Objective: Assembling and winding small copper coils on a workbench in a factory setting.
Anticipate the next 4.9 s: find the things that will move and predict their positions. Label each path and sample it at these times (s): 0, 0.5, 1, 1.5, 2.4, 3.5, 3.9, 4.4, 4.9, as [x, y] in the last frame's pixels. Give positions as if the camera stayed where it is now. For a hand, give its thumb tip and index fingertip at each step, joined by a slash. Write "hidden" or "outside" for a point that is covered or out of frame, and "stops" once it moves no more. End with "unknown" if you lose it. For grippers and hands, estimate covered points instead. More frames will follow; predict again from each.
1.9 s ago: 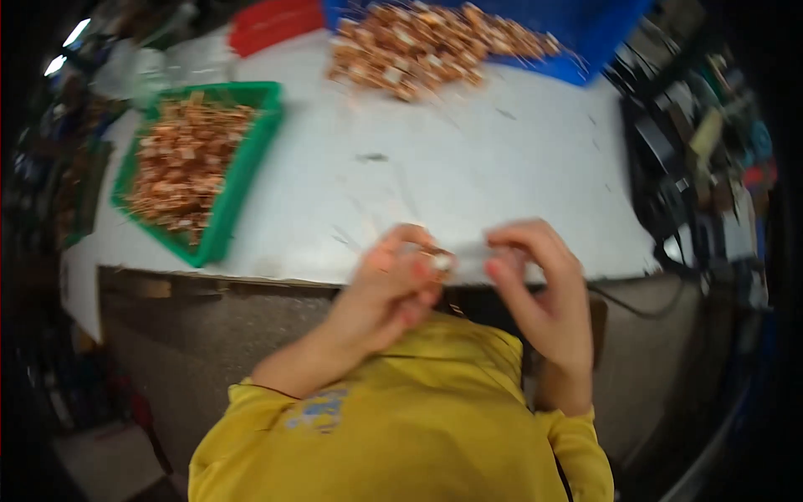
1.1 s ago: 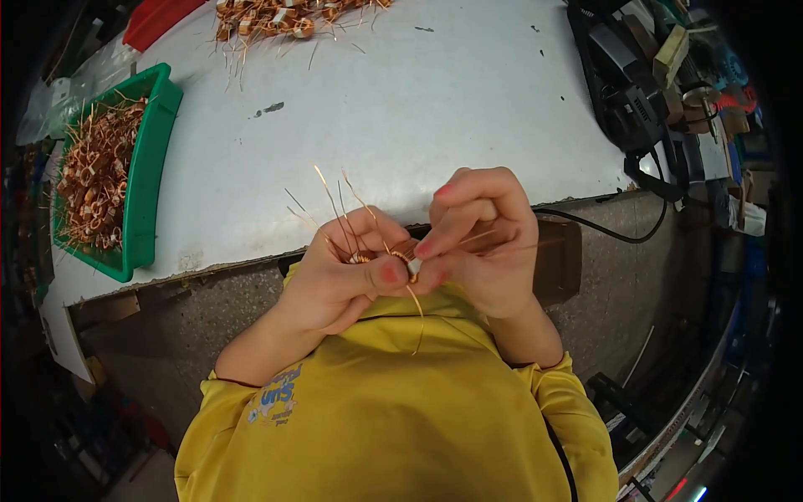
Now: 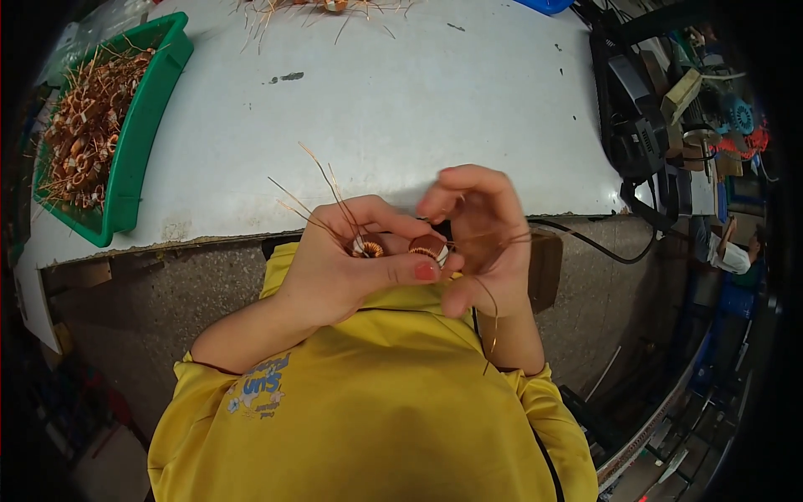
copper wire coil: [368, 248] [372, 291] [315, 272] [312, 249] [308, 202] [377, 285] [399, 290] [405, 293] [406, 295]
copper wire coil: [430, 252] [431, 302] [349, 279] [360, 296] hidden hidden hidden [388, 253] [388, 256]
copper wire coil: [335, 4] [335, 4] [335, 4] [335, 4] [377, 125] [406, 249] [432, 257] [447, 264] [443, 267]
left hand: [428, 277]/[421, 239] [429, 329]/[419, 307] [340, 305]/[333, 266] [410, 346]/[412, 338] [339, 147]/[352, 139] [392, 251]/[416, 215] [429, 262]/[444, 232] [436, 283]/[443, 238] [436, 282]/[437, 246]
right hand: [433, 289]/[446, 176] [439, 268]/[405, 260] [667, 247]/[656, 239] [407, 102]/[400, 104] [401, 110]/[402, 89] [405, 293]/[435, 161] [443, 291]/[498, 156] [420, 327]/[455, 162] [445, 306]/[492, 158]

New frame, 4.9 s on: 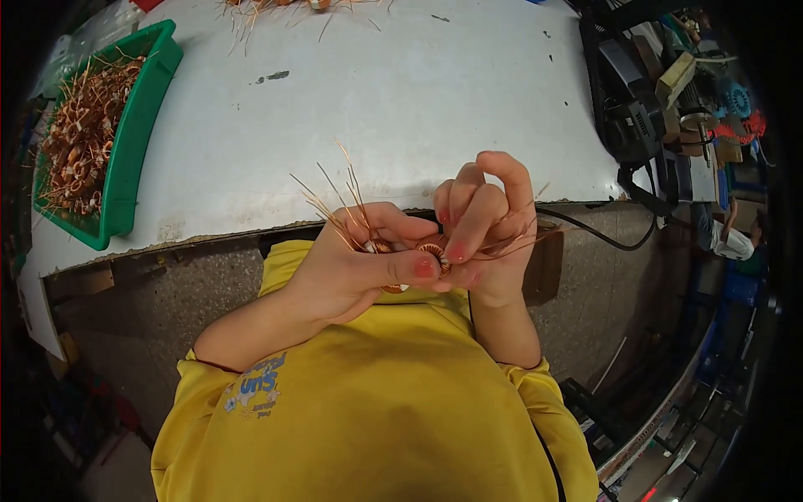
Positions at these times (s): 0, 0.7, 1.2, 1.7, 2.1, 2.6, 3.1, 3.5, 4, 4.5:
copper wire coil: [395, 286] hidden hidden hidden hidden [252, 137] [316, 156] [353, 180] [352, 204] [336, 246]
copper wire coil: [376, 247] [378, 302] [337, 235] [304, 178] [285, 143] hidden hidden hidden hidden hidden
copper wire coil: [433, 257] [443, 320] [353, 298] [268, 128] [289, 131] [234, 105] [314, 124] [360, 150] hidden hidden
copper wire coil: outside outside outside outside [340, 12] [369, 35] [406, 69] [410, 135] [400, 144] [388, 180]
left hand: [425, 273]/[426, 236] [430, 334]/[427, 316] [345, 303]/[338, 272] [321, 121]/[319, 129] [327, 135]/[315, 131] [265, 71]/[270, 88] [333, 81]/[346, 102] [380, 107]/[402, 121] [382, 143]/[395, 137] [373, 187]/[390, 150]
right hand: [436, 297]/[477, 145] [443, 281]/[414, 287] [679, 257]/[665, 264] [357, 31]/[366, 36] [319, 10]/outside [382, 29]/[372, 1] [422, 83]/[431, 51] [422, 159]/[434, 124] [419, 165]/[431, 136] [404, 236]/[416, 122]

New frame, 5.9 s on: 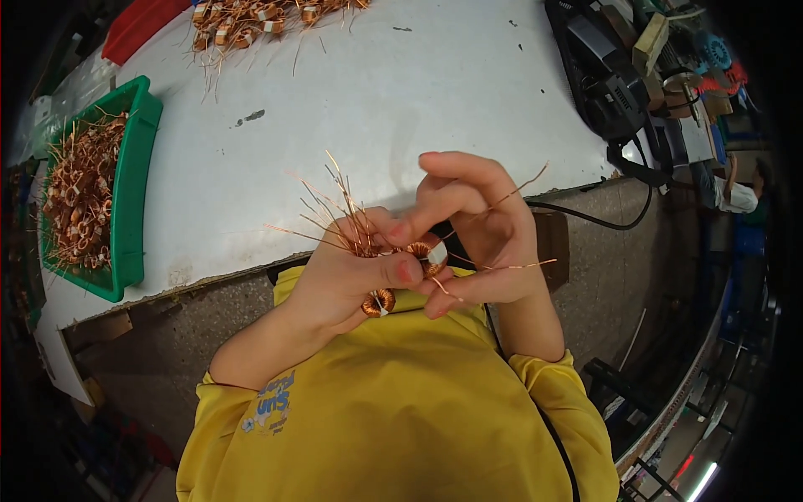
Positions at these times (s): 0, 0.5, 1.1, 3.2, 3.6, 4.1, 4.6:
copper wire coil: [379, 302] [386, 302] hidden hidden hidden hidden [316, 224]
copper wire coil: hidden [371, 255] [391, 316] hidden hidden hidden hidden
copper wire coil: [368, 248] [394, 253] [414, 320] [401, 188] [404, 209] hidden hidden
copper wire coil: [427, 256] [435, 251] [450, 321] [458, 158] [451, 184] [350, 164] [335, 171]
left hand: [415, 268]/[417, 234] [434, 266]/[416, 240] [444, 342]/[433, 316] [461, 168]/[442, 150] [450, 196]/[444, 183] [358, 121]/[369, 119] [320, 173]/[325, 161]
right hand: [424, 324]/[421, 162] [413, 283]/[414, 191] [464, 294]/[445, 295] [490, 159]/[425, 144] [489, 158]/[433, 159] [484, 166]/[412, 160] [492, 203]/[478, 212]

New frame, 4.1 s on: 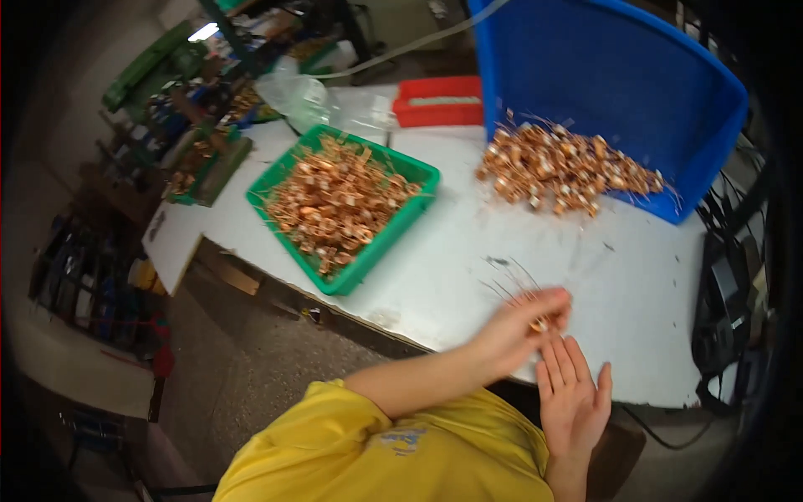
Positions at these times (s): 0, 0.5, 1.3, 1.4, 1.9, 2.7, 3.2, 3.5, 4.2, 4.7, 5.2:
left hand: [558, 301]/[563, 302] [524, 321]/[527, 314] [292, 120]/[284, 119] [283, 118]/[271, 112] [581, 411]/[584, 391] [624, 440]/[629, 423] [607, 409]/[608, 393] [633, 414]/[637, 399] [523, 416]/[530, 408] [509, 413]/[513, 407] [562, 322]/[566, 301]
right hand: [609, 361]/[571, 339] [603, 385]/[593, 387] [599, 374]/[593, 382] [593, 377]/[587, 385] [578, 377]/[566, 376] [543, 393]/[529, 401] [531, 414]/[520, 422] [553, 384]/[541, 387] [623, 173]/[623, 167] [607, 177]/[607, 159] [577, 330]/[593, 316]

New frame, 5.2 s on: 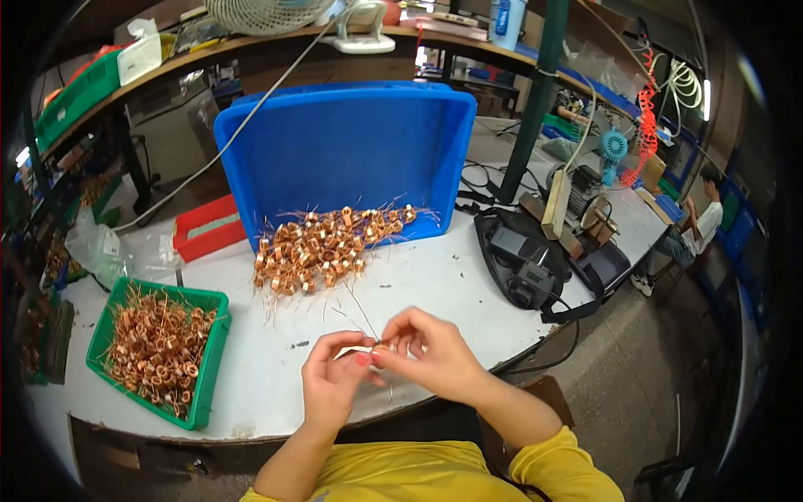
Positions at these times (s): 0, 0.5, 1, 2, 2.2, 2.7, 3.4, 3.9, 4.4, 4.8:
copper wire coil: [378, 350] [382, 380] [395, 403] [424, 406] [423, 406] [418, 404] [436, 437] [365, 445] [373, 436] [336, 398]
left hand: [369, 358]/[364, 343] [375, 382]/[375, 370] [388, 406]/[392, 392] [420, 412]/[423, 396] [418, 415]/[419, 399] [420, 415]/[413, 399] [439, 456]/[427, 437] [365, 455]/[349, 441] [400, 427]/[395, 433] [362, 377]/[371, 376]
right hand: [382, 357]/[389, 341] [415, 387]/[408, 358] [404, 425]/[406, 351] [421, 451]/[405, 368] [427, 444]/[414, 356] [420, 418]/[420, 352] [438, 415]/[424, 420] [473, 311]/[462, 325] [333, 270]/[329, 255] [393, 298]/[384, 286]

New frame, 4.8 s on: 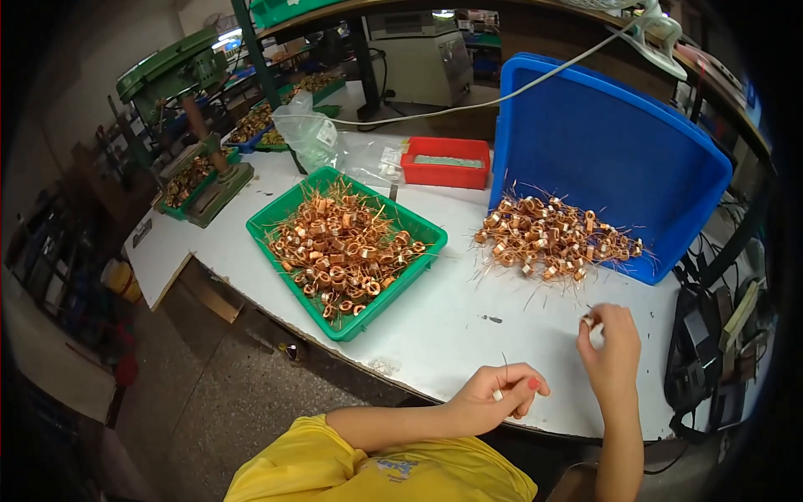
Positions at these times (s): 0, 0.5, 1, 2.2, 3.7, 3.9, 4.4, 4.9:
copper wire coil: [498, 394] [521, 407] hidden [510, 428] [513, 452] [507, 459] [498, 466] [490, 472]
copper wire coil: [590, 320] [554, 411] [522, 409] [539, 443] [533, 467] [530, 477] [502, 454] [503, 484]
left hand: [536, 390]/[542, 392] [552, 418]/[560, 399] [516, 410]/[531, 388] [521, 453]/[535, 431] [534, 470]/[539, 463] [521, 478]/[522, 469] [493, 458]/[511, 441] [496, 497]/[504, 491]
right hand: [596, 329]/[599, 314] [570, 421]/[570, 412] [507, 442]/[545, 375] [513, 478]/[565, 398] [548, 452]/[533, 449] [564, 460]/[546, 462] [644, 461]/[631, 466] [608, 389]/[596, 397]

